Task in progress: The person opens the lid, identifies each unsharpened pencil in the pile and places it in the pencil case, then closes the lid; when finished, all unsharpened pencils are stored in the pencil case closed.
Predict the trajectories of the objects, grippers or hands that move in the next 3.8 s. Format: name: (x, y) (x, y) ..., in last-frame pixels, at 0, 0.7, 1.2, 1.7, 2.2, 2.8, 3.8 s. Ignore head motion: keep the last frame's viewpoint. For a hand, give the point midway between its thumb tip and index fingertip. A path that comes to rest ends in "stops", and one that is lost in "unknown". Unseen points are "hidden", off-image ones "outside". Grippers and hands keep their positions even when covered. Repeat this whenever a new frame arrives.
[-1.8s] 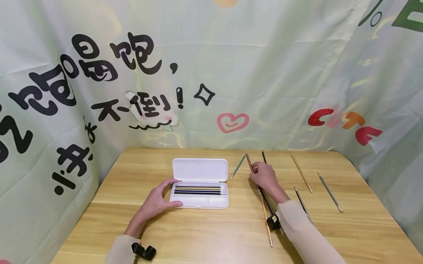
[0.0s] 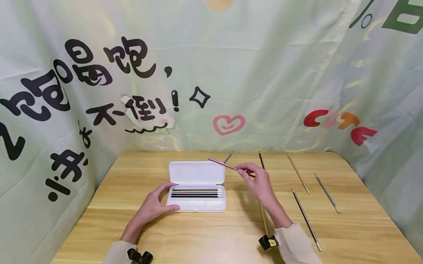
red pencil: (230, 167) (196, 189) (194, 191) (195, 191) (197, 193) (197, 193) hidden
white hinged pencil case: (197, 188) (197, 188) (196, 188) (197, 188) (197, 188) (196, 193) (196, 198)
right hand: (242, 170) (217, 190) (207, 192) (210, 188) (230, 164) (227, 174) (218, 195)

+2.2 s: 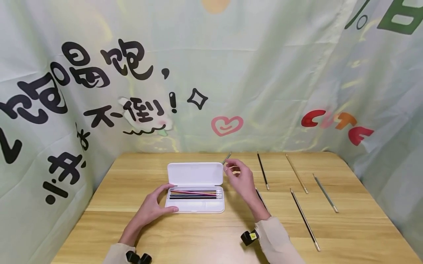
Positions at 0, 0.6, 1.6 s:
white hinged pencil case: (195, 189) (194, 194) (195, 199)
right hand: (228, 165) (225, 175) (217, 196)

